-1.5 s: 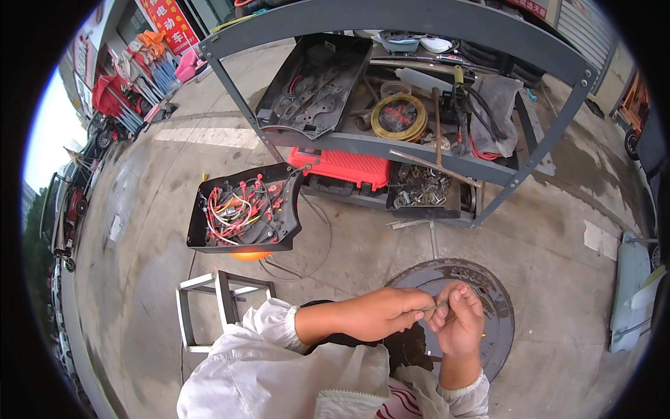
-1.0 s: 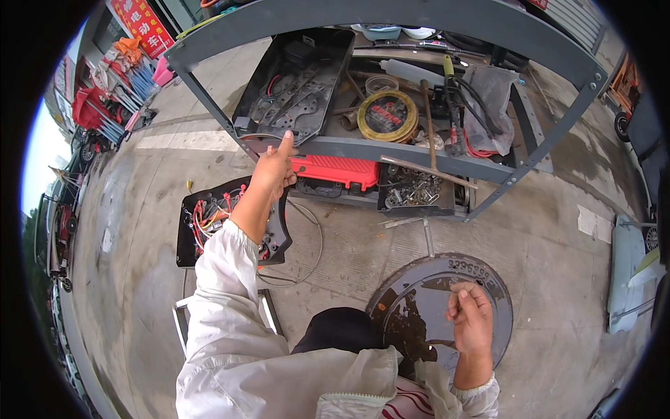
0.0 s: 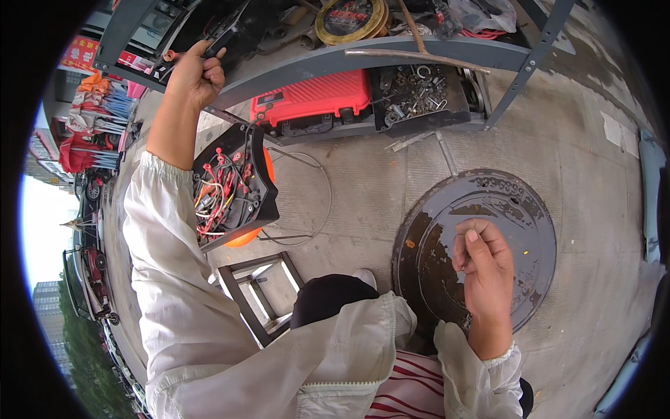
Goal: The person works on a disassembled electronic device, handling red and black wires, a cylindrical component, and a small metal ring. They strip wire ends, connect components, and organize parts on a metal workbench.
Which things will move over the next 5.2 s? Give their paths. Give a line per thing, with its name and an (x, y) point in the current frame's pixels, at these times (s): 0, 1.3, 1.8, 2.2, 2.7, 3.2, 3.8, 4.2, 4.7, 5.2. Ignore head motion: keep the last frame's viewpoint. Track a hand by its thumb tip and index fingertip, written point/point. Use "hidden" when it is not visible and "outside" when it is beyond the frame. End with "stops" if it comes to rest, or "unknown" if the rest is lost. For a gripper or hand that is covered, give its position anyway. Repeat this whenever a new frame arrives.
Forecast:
black plastic tray of metal plates: (215, 26) (235, 46) stops
black tray of nuts and bolts: (421, 96) (423, 93) (416, 158) (415, 186) (434, 101) (407, 86) stops
red and black tool case: (311, 103) (311, 103) (311, 103) (311, 103) (311, 103) (311, 103) (303, 96) (296, 90) (331, 79) (347, 69)
left hand: (211, 38)/(222, 48) (385, 124)/(391, 124) (376, 225)/(379, 199) (370, 254)/(375, 222) (400, 124)/(395, 109) (307, 114)/(310, 115) (302, 115)/(298, 113) (292, 99)/(291, 97) (356, 82)/(356, 79) (397, 68)/(390, 75)
right hand: (471, 232)/(459, 230) (493, 215)/(477, 211) (446, 217)/(460, 214) (441, 261)/(459, 244) (480, 131)/(480, 138) (454, 225)/(448, 226) (450, 252)/(443, 253) (439, 245)/(432, 246) (445, 250)/(438, 252) (443, 261)/(439, 264)

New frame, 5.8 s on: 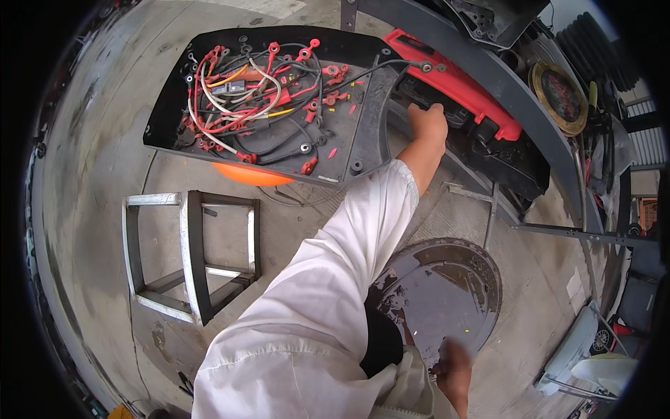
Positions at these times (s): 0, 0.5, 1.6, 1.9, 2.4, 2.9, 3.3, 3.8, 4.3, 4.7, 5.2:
red and black tool case: (452, 86) (543, 137) hidden hidden hidden hidden hidden hidden hidden hidden hidden
left hand: (442, 109)/(433, 105) (504, 336)/(509, 313) outside unknown
right hand: (455, 346)/(449, 342) (495, 371)/(493, 365) outside unknown

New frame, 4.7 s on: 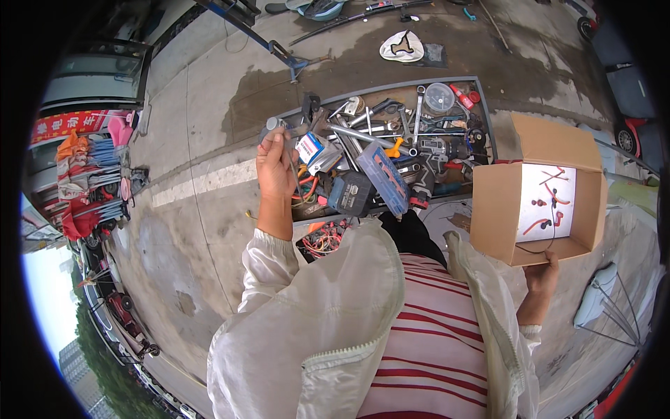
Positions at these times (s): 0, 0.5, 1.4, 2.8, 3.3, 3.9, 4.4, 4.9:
open cardboard box with wires: (542, 201) (531, 189) (513, 166) (561, 230) (561, 219) (560, 203) (550, 199) (482, 146)
clear plastic case with blue label: (383, 179) (383, 179) (383, 179) (383, 174) (270, 126) (343, 130) (390, 126) (383, 127)
orange-handled scissors: (308, 184) (308, 184) (308, 184) (308, 184) (308, 184) (308, 184) (308, 184) (296, 195)
short wire with ring terminal: (284, 136) (264, 152) (321, 130) hidden hidden hidden hidden hidden
left hand: (277, 136)/(281, 131) (284, 136)/(286, 124) (341, 121)/(352, 115) (366, 151)/(357, 158) (239, 144)/(244, 154) (318, 140)/(320, 150) (370, 139)/(372, 148) (285, 196)/(274, 181)
right hand: (547, 250)/(543, 241) (542, 240)/(536, 232) (535, 225)/(532, 214) (555, 273)/(550, 264) (558, 262)/(553, 253) (564, 252)/(558, 242) (561, 255)/(554, 243) (519, 194)/(507, 189)

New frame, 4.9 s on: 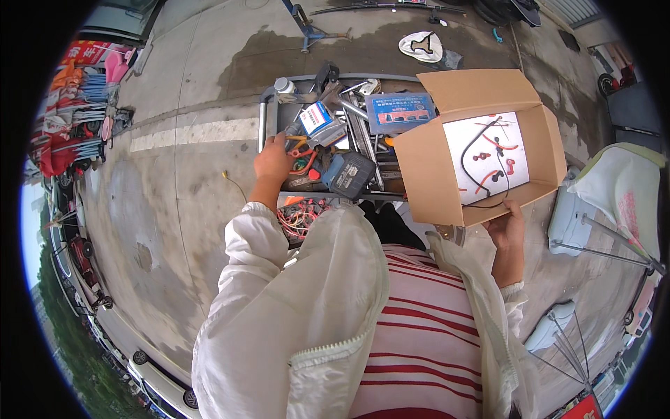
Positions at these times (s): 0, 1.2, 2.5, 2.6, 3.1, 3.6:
open cardboard box with wires: (484, 152) (447, 132) stops
orange-handled scissors: (301, 154) (389, 116) (425, 172) (425, 169) (424, 173) (447, 174)
short wire with ring terminal: hidden hidden (429, 164) (428, 163) (424, 162) (432, 137)
left hand: (293, 152)/(285, 135) (370, 141)/(373, 146) (431, 155)/(429, 155) (430, 154)/(429, 155) (426, 159)/(423, 161) (428, 139)/(431, 136)
right hand: (506, 198)/(496, 193) (429, 178)/(447, 157) (446, 179)/(428, 188) (447, 174)/(420, 190) (437, 175)/(423, 197) (457, 182)/(447, 199)

